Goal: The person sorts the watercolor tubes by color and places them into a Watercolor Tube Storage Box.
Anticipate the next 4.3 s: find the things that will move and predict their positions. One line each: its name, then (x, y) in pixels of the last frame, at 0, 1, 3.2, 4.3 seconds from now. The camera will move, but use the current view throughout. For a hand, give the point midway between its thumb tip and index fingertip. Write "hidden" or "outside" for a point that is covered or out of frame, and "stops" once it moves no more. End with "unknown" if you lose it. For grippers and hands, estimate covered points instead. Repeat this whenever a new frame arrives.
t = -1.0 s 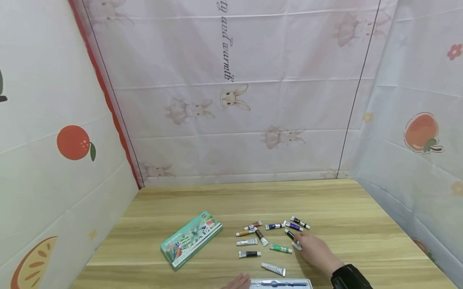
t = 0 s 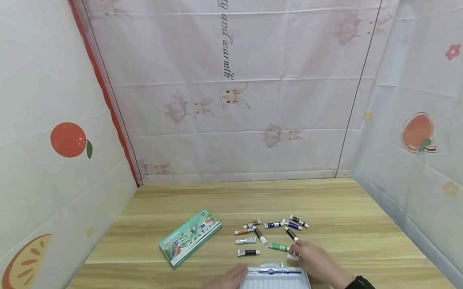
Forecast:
white paint tube: (293, 257) (297, 274) hidden hidden
right hand: (289, 258) (290, 277) (287, 282) (272, 263)

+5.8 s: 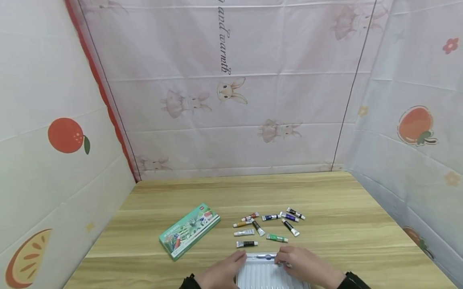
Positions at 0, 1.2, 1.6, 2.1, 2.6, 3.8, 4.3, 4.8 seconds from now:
white paint tube: (279, 262) hidden hidden (295, 279) hidden hidden hidden hidden
white paint tube: (245, 233) (245, 233) (245, 233) (245, 233) (245, 233) (243, 233) (257, 244) (266, 256)
right hand: (275, 265) (285, 278) (286, 279) (288, 279) (278, 268) (241, 233) (254, 244) (263, 255)

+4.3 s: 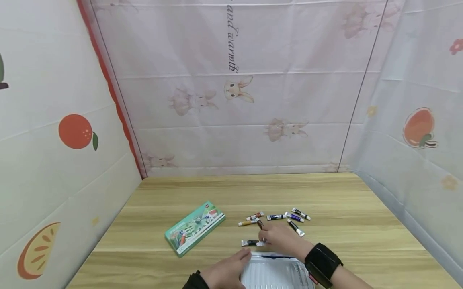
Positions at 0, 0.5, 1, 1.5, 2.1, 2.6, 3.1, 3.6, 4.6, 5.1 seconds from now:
white paint tube: (262, 243) (271, 255) (276, 263) hidden hidden (290, 280) hidden hidden (293, 276) (293, 276)
right hand: (259, 243) (268, 255) (272, 263) (276, 271) (285, 277) (286, 280) (287, 280) (285, 275) (277, 241) (274, 239)

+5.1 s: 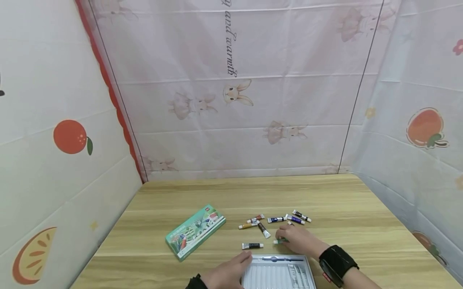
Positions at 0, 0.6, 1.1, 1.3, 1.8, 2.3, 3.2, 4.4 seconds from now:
light green paint tube: (281, 241) (279, 252) (278, 263) (280, 269) (279, 277) (286, 281) (289, 280) (290, 278)
right hand: (275, 241) (273, 252) (273, 264) (274, 271) (273, 280) (280, 281) (282, 284) (295, 236)

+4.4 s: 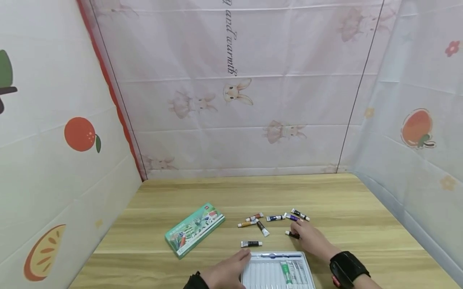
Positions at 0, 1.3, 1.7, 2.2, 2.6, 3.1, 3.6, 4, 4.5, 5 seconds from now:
dark green paint tube: (293, 234) (289, 242) (284, 246) (275, 261) (274, 274) (280, 277) (282, 277) (283, 277) (283, 278) (282, 274)
right hand: (293, 234) (284, 242) (279, 247) (269, 263) (268, 276) (275, 278) (275, 282) (277, 282) (278, 283) (294, 226)

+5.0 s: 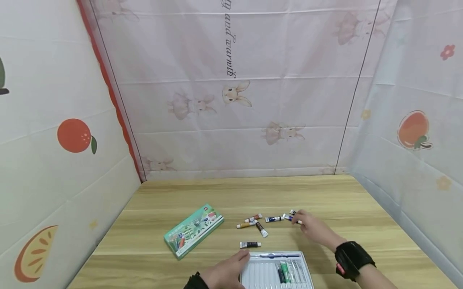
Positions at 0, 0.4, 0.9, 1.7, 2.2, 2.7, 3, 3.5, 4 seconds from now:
black paint tube: (296, 214) (300, 216) (301, 238) (300, 240) (301, 238) (298, 239) (289, 242) (276, 256) (268, 269)
right hand: (293, 227) (299, 223) (297, 236) (296, 238) (299, 238) (294, 238) (284, 242) (271, 255) (263, 269)

